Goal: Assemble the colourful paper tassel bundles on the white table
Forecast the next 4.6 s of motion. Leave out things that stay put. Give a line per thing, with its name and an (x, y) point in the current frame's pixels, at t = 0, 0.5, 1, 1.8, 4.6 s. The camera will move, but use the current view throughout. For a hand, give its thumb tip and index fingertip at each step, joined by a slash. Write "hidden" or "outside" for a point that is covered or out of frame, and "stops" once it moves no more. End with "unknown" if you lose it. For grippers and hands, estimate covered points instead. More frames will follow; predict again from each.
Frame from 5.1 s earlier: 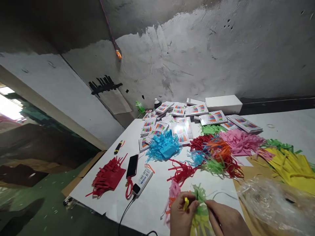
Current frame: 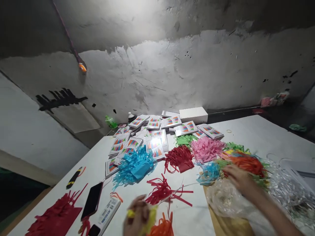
green paper tassel: (227, 165) (243, 184) (243, 184) (243, 184) hidden
yellow paper tassel: (147, 220) outside outside outside (245, 181)
right hand: (229, 175)/(222, 172) (183, 229)/(182, 233) (188, 219)/(187, 221) (183, 225)/(180, 224) (187, 223)/(184, 225)

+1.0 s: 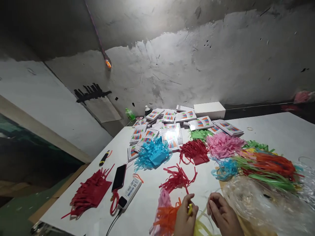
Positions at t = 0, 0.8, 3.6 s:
yellow paper tassel: (198, 223) (199, 227) (270, 178)
left hand: (198, 204)/(195, 196) (198, 215)/(199, 220) (191, 203)/(191, 204)
right hand: (208, 203)/(205, 205) (202, 207)/(198, 206) (205, 207)/(202, 209)

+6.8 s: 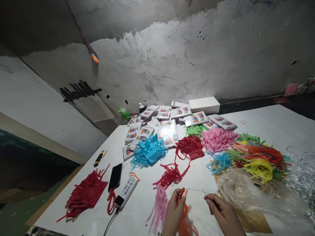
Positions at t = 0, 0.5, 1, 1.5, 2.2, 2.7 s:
pink paper tassel: (159, 207) (159, 209) (179, 210) (215, 214) (206, 217) (202, 217)
needle with white ribbon: (204, 193) (202, 195) (199, 189) (210, 187) (207, 200) (206, 200)
right hand: (207, 201)/(204, 202) (205, 203)/(203, 204) (201, 194)/(198, 196) (211, 194)/(208, 198) (210, 205)/(207, 212) (209, 206)/(206, 212)

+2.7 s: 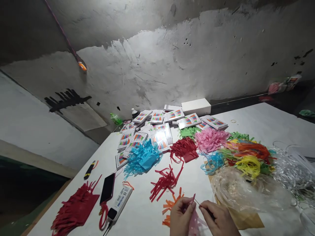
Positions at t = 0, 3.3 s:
pink paper tassel: (193, 221) (201, 176)
red paper tassel: (165, 182) (182, 202)
needle with white ribbon: (198, 203) (184, 177)
left hand: (194, 202)/(193, 202) (164, 193)/(162, 191)
right hand: (201, 209)/(199, 216) (185, 185)/(184, 189)

